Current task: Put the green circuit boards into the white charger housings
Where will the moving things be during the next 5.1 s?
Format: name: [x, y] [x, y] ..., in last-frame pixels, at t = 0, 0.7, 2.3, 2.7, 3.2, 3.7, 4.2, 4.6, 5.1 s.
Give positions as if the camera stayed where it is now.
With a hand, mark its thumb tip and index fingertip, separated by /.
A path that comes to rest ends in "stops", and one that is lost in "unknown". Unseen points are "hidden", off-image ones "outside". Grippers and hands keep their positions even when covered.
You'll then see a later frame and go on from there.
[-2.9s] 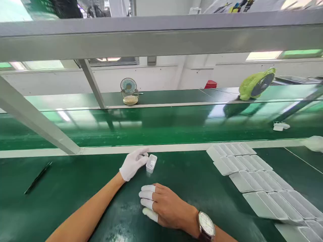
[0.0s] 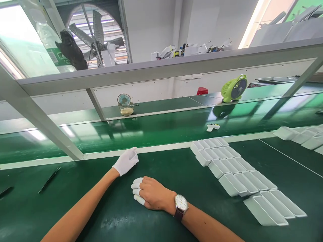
white charger housing: [135, 155] [132, 158] [138, 164] [136, 164] [135, 165] [136, 174] [136, 176] stops
green circuit board with white plug: [213, 127] [213, 127] hidden [137, 167] [135, 168] [130, 169] [126, 172] stops
left hand: [137, 158]/[136, 147] [171, 155]/[171, 145] [143, 172]/[140, 154] [143, 171]/[139, 154] [140, 175]/[137, 156] [140, 182]/[138, 161] [141, 181]/[138, 163] [141, 181]/[138, 166] [140, 180]/[138, 167]

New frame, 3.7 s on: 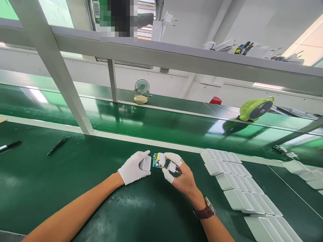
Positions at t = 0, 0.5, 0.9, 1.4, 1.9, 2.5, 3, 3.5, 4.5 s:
green circuit board with white plug: [161, 161] [152, 162] [150, 162] [149, 162] [149, 161] [143, 156] [141, 161] [144, 156] [142, 161]
left hand: [147, 172]/[150, 151] [149, 171]/[150, 154] [149, 170]/[150, 156] [148, 170]/[150, 158] [150, 172]/[151, 158] [150, 175]/[149, 163] unknown
right hand: [166, 168]/[165, 155] [160, 173]/[157, 161] [159, 173]/[155, 159] [159, 173]/[155, 160] [156, 174]/[155, 159] [154, 174]/[150, 162] [151, 177]/[145, 169] [154, 169]/[148, 162] [154, 173]/[152, 167]

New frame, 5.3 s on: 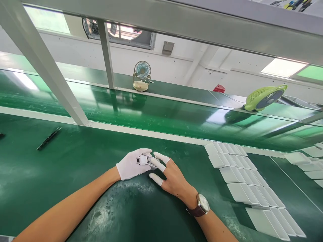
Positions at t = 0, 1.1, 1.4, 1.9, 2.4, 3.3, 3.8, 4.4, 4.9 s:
white charger housing: [148, 161] [154, 161] [153, 161] [150, 162] [149, 162] [154, 162] [154, 162] [156, 165] [153, 163]
green circuit board with white plug: [145, 161] [149, 160] [148, 160] [145, 160] [145, 161] [149, 160] [149, 160] [156, 153] [152, 151]
right hand: [153, 173]/[149, 158] [160, 169]/[161, 160] [156, 170]/[156, 159] [153, 170]/[153, 160] [147, 170]/[150, 160] [156, 169]/[155, 160] [155, 169]/[148, 162] [160, 157]/[154, 153] [159, 157]/[154, 151]

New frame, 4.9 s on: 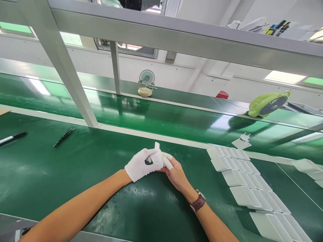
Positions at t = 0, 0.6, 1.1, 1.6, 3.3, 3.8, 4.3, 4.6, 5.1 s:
white charger housing: [157, 160] [150, 166] [160, 163] [157, 160] [171, 129] stops
green circuit board with white plug: [156, 149] [149, 163] [158, 151] [152, 153] [169, 126] stops
white charger housing: [212, 153] [212, 153] [212, 153] [212, 153] [212, 153] [214, 159] [182, 149] [148, 140] [144, 140]
left hand: [158, 165]/[157, 151] [158, 167]/[160, 161] [157, 164]/[158, 148] [158, 165]/[159, 150] [140, 127]/[137, 124] [218, 176]/[224, 173] [197, 158]/[188, 159] [154, 140]/[146, 144] [151, 143]/[148, 130]
right hand: [163, 157]/[158, 151] [161, 162]/[158, 153] [163, 153]/[156, 153] [161, 153]/[154, 154] [153, 164]/[156, 160] [153, 166]/[154, 162] unknown

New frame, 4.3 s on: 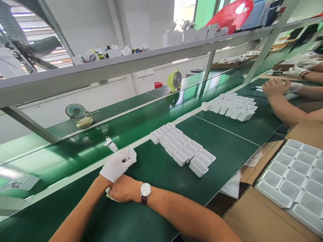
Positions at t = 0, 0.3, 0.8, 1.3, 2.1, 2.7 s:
white charger housing: [131, 156] [97, 172] [97, 174] [103, 175] [102, 176] [99, 173]
left hand: [136, 157]/[132, 163] [95, 170]/[90, 180] [95, 175]/[89, 164] [100, 177]/[96, 168] [96, 177]/[93, 165] [95, 176]/[90, 165]

